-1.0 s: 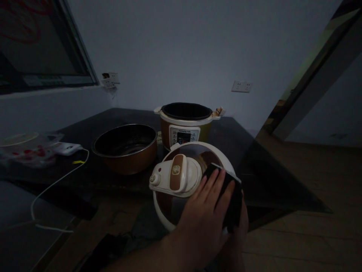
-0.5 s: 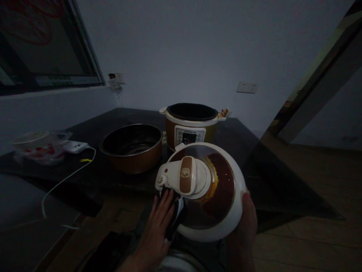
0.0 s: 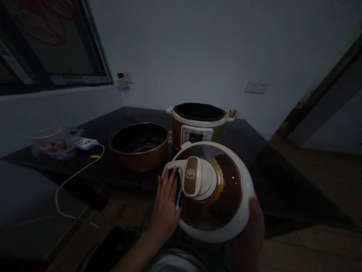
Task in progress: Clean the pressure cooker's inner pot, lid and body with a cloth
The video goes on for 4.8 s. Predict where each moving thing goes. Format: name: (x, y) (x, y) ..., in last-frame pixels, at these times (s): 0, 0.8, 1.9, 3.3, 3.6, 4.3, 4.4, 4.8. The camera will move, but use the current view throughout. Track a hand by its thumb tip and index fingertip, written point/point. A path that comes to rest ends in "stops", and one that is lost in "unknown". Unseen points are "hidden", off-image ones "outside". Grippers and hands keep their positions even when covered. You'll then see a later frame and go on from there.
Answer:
brown and white pressure cooker lid: (210, 192) (209, 196) (209, 196) (207, 196) (206, 196) (203, 196) stops
black and white cloth: (176, 187) (168, 176) (179, 168) (197, 154) (209, 164) (200, 207) (196, 205) (184, 154)
left hand: (180, 195)/(178, 173) (164, 180)/(165, 176) (179, 179)/(183, 161) (193, 148)/(196, 151) (211, 159)/(212, 163) (205, 244)/(203, 232) (199, 233)/(196, 231) (182, 152)/(186, 152)

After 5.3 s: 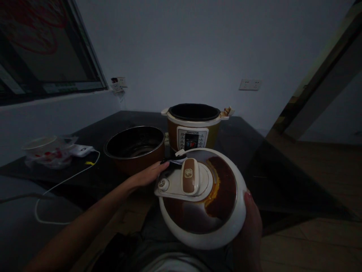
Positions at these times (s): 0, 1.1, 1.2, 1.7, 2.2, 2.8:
black and white cloth: (172, 163) (218, 188) (223, 198) (229, 180) (222, 208) (168, 212)
left hand: (172, 163)/(173, 169) (230, 215)/(227, 180) (233, 227)/(231, 189) (241, 198)/(231, 167) (221, 234)/(230, 196) (160, 228)/(168, 204)
right hand: (245, 193)/(235, 186) (249, 198)/(242, 188) (246, 200)/(242, 192) (249, 198)/(244, 190) (249, 198)/(241, 190) (249, 192)/(240, 187)

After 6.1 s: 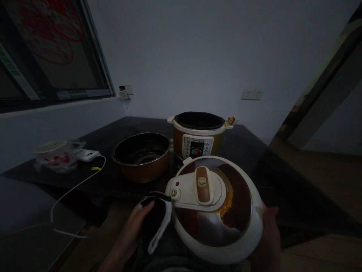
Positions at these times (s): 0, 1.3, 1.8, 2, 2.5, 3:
brown and white pressure cooker lid: (217, 208) (280, 211) (298, 204) (285, 199) (280, 197) (276, 194)
black and white cloth: (155, 221) (221, 239) (254, 248) (256, 241) (263, 236) (261, 231)
left hand: (156, 200)/(157, 197) (222, 219)/(211, 190) (270, 222)/(268, 210) (270, 223)/(270, 214) (262, 209)/(269, 217) (261, 207)/(269, 216)
right hand: (264, 204)/(246, 189) (323, 232)/(309, 204) (308, 242)/(277, 210) (296, 231)/(274, 210) (285, 223)/(270, 206) (282, 216)/(269, 203)

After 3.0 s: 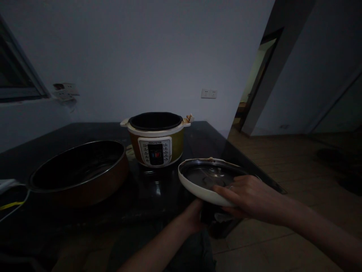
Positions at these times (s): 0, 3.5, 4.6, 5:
brown and white pressure cooker lid: (217, 182) (225, 161) stops
black and white cloth: (215, 217) (167, 199) (181, 168) (192, 148)
left hand: (214, 194)/(221, 201) (160, 185)/(157, 180) (146, 139)/(150, 137) (135, 133)/(136, 127)
right hand: (223, 200)/(214, 191) (180, 209)/(179, 189) (183, 168)/(188, 163) (195, 143)/(195, 145)

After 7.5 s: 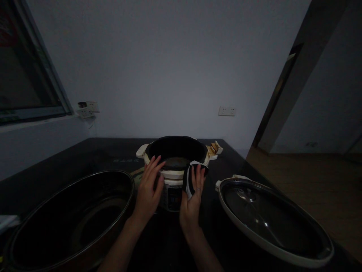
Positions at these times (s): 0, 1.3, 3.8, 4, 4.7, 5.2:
black and white cloth: (193, 178) (150, 159) (196, 161) (196, 151) (191, 143) (192, 147)
left hand: (163, 176)/(167, 162) (155, 176)/(142, 159) unknown
right hand: (183, 186)/(191, 168) (145, 161)/(153, 165) (191, 164)/(195, 164) (186, 155)/(187, 154) (191, 155)/(187, 156) (191, 174)/(193, 174)

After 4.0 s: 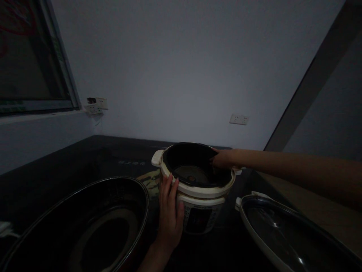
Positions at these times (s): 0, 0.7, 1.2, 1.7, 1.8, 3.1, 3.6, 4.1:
black and white cloth: (215, 162) (206, 152) (206, 156) (206, 159) (206, 160) (207, 149) (186, 144) (212, 177)
right hand: (204, 166)/(204, 165) (206, 166)/(201, 166) (208, 189)/(209, 188) unknown

